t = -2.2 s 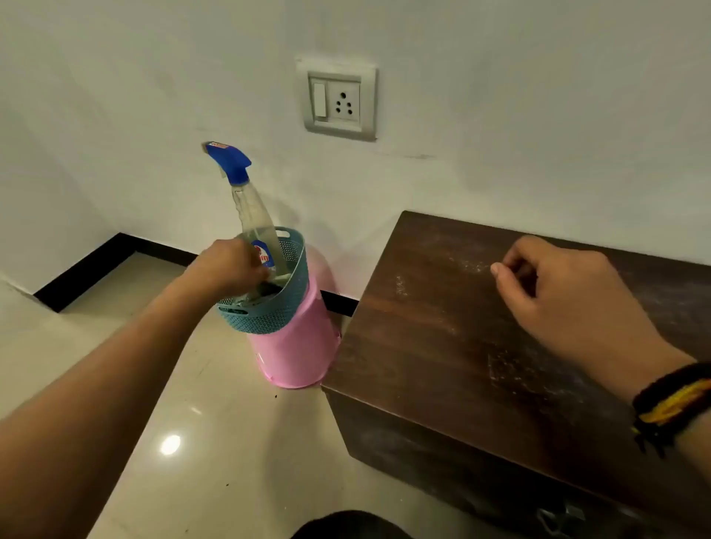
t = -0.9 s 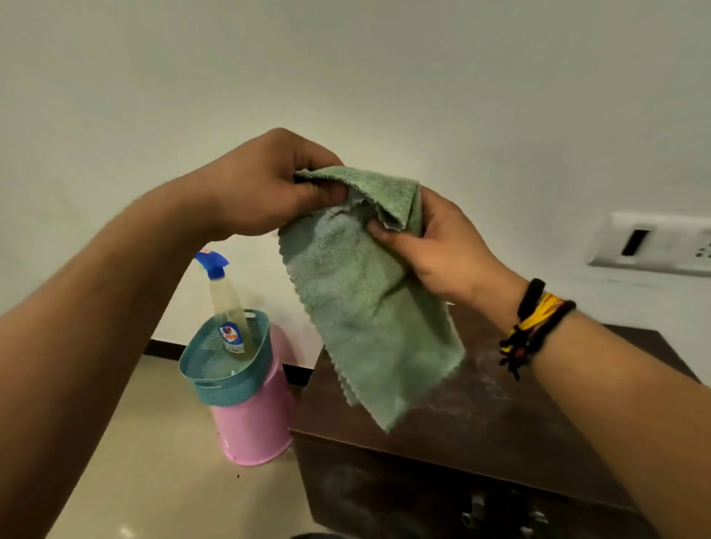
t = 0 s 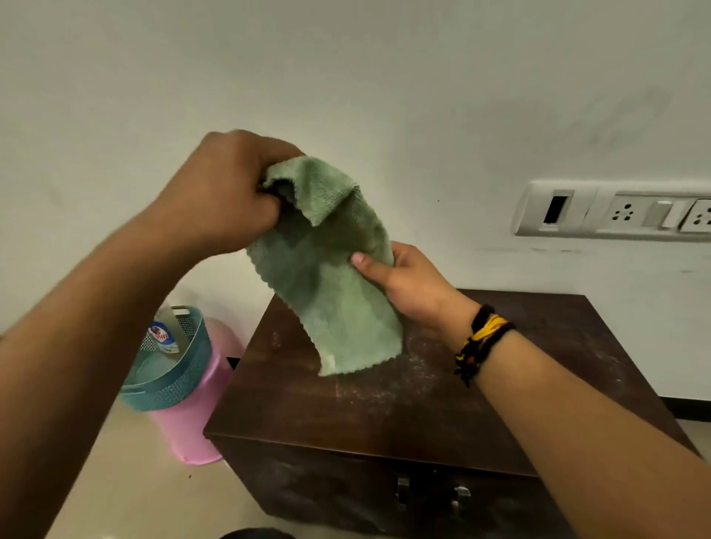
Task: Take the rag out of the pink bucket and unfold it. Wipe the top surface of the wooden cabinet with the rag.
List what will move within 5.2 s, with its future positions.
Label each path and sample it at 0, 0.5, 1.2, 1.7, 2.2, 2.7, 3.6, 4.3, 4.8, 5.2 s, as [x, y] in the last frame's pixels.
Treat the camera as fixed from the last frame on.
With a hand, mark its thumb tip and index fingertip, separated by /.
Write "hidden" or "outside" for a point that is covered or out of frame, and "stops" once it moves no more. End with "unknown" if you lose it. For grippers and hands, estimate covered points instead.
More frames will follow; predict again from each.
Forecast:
green rag: [328, 267] [313, 286] [303, 360] [286, 340] [317, 330] [302, 322] [345, 308] [358, 308] [341, 346] [356, 380]
left hand: [264, 195]/[309, 187] [334, 305]/[323, 249] [327, 354]/[326, 328] [319, 333]/[307, 302] [348, 323]/[343, 295] [330, 312]/[322, 294] [370, 299]/[363, 280] [384, 300]/[373, 282] [376, 343]/[370, 314] [390, 378]/[389, 343]
right hand: [357, 260]/[345, 262] [312, 249]/[296, 267] [363, 336]/[359, 318] [357, 346]/[361, 313] [356, 348]/[360, 313] [359, 343]/[365, 304] [407, 334]/[409, 296] [414, 345]/[417, 299] [413, 347]/[413, 304] [410, 348]/[405, 306]

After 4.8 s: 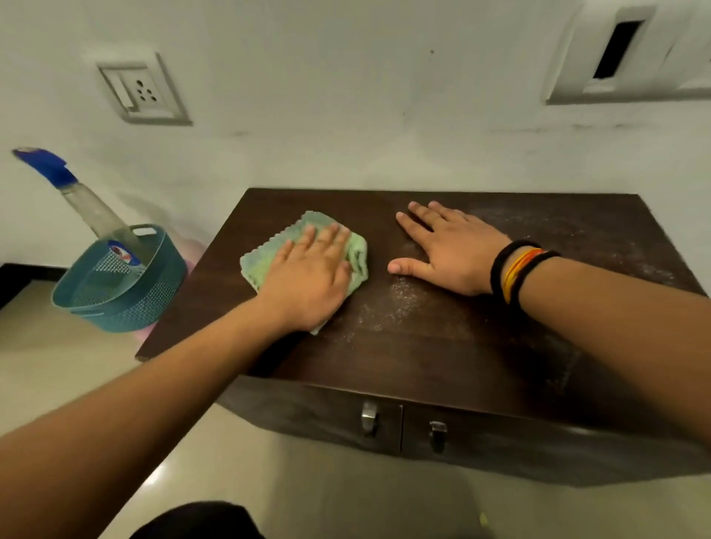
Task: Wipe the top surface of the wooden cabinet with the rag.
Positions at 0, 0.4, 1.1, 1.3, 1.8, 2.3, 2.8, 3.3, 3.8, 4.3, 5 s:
green rag: [304, 263] [317, 301] [329, 320] [292, 295] [342, 315] [361, 298] [423, 288] [397, 271] [450, 234] [459, 251] [538, 248]
left hand: [346, 258]/[344, 225] [358, 299]/[361, 258] [374, 326]/[376, 279] [337, 293]/[336, 253] [392, 322]/[393, 272] [413, 299]/[406, 255] [477, 300]/[464, 250] [449, 276]/[434, 235] [496, 238]/[491, 203] [510, 255]/[501, 216] [589, 260]/[577, 218]
right hand: [388, 262]/[399, 211] [385, 263]/[389, 214] [404, 295]/[396, 251] [405, 299]/[397, 256] [410, 304]/[401, 259] [458, 303]/[445, 258] [489, 295]/[477, 249] [516, 285]/[504, 240] [536, 272]/[528, 225] [582, 264]/[579, 221] [652, 260]/[647, 219]

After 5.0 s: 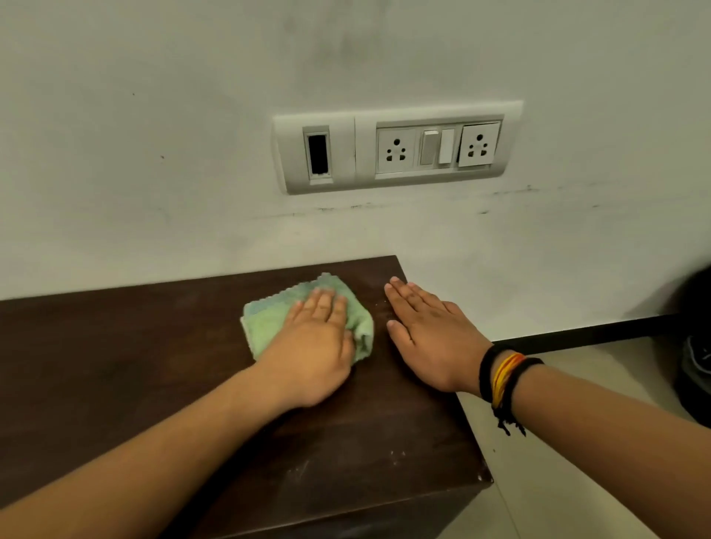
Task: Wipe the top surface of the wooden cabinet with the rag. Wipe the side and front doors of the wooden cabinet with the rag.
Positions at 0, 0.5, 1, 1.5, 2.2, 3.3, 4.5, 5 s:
green rag: [309, 320] [366, 268] [343, 357] [391, 385] [330, 462] outside outside outside
left hand: [348, 324]/[341, 286] [398, 276]/[397, 248] [385, 370]/[392, 323] [433, 397]/[435, 346] [356, 524]/[373, 441] outside outside outside
right hand: [390, 316]/[388, 279] [431, 316]/[424, 286] [424, 329]/[422, 295] [436, 335]/[426, 332] [375, 408]/[375, 348] [74, 513]/[110, 423] outside outside

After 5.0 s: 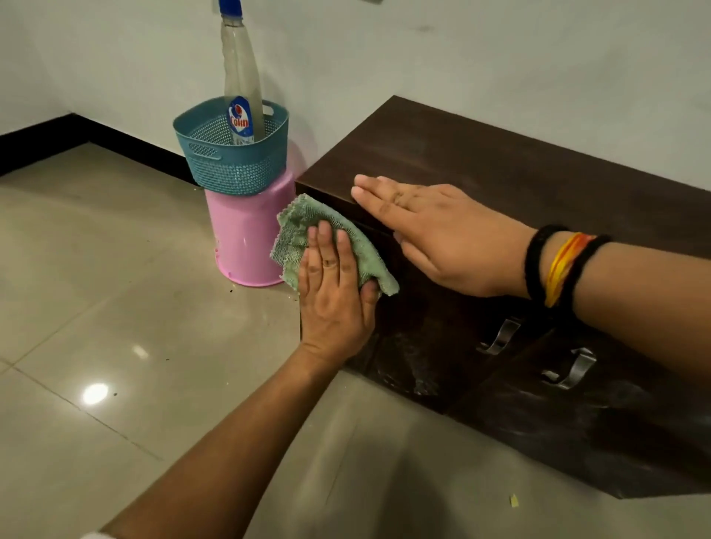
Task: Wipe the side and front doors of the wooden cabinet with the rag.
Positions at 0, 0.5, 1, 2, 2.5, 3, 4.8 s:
green rag: [328, 244] [321, 244] [354, 277] [343, 322] [344, 330] [413, 304] [420, 384]
left hand: [372, 272]/[334, 226] [349, 252]/[301, 222] [389, 279]/[339, 246] [340, 303]/[307, 301] [375, 330]/[327, 310] [450, 338]/[453, 297] [401, 395]/[444, 417]
right hand: [401, 235]/[358, 184] [384, 224]/[346, 183] [383, 225]/[347, 182] [384, 226]/[348, 183] [385, 224]/[350, 180] [387, 217]/[354, 186] [392, 227]/[362, 179]

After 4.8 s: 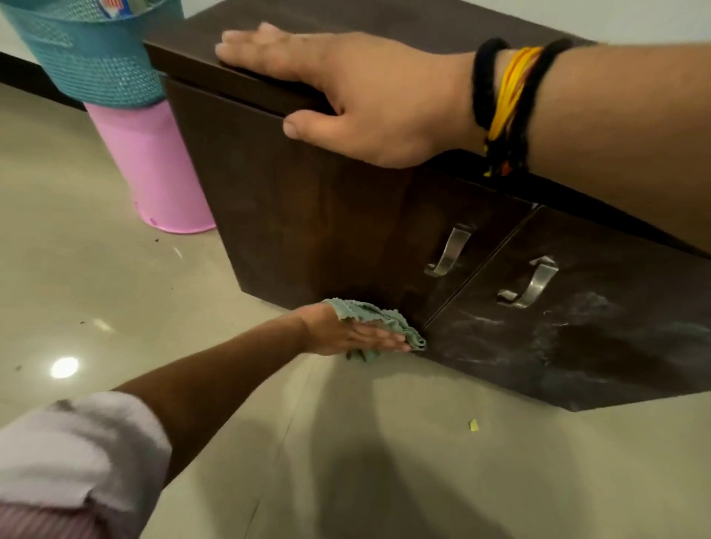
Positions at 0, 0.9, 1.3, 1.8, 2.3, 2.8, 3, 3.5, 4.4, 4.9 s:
green rag: [374, 323] [401, 316] [429, 321] [580, 323] [561, 318] [627, 298] [571, 347] [618, 320] [585, 377] [580, 380]
left hand: [355, 336]/[400, 354] [386, 333]/[436, 340] [419, 351]/[473, 342] [563, 351]/[645, 335] [560, 343]/[632, 318] [625, 329]/outside [555, 360]/[645, 359] [607, 353]/[702, 346] [562, 387]/[639, 403] [541, 389]/[617, 412]
right hand: [297, 111]/[247, 39] [292, 114]/[236, 41] [421, 150]/[373, 86] [570, 192]/[517, 134] outside/[695, 192] outside outside outside outside outside

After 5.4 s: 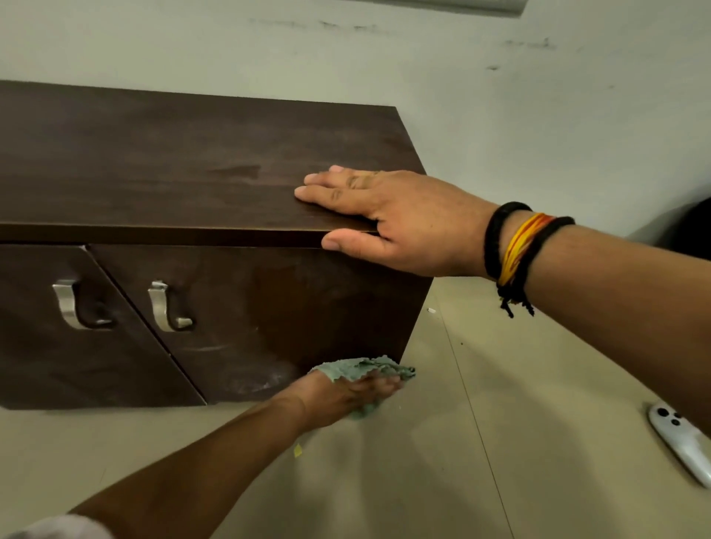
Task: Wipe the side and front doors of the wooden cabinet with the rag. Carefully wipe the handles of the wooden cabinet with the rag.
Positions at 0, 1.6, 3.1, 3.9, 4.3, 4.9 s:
green rag: [364, 376] [257, 282] hidden hidden [114, 387] [23, 323]
left hand: [355, 397]/[398, 394] [308, 301]/[265, 254] unknown

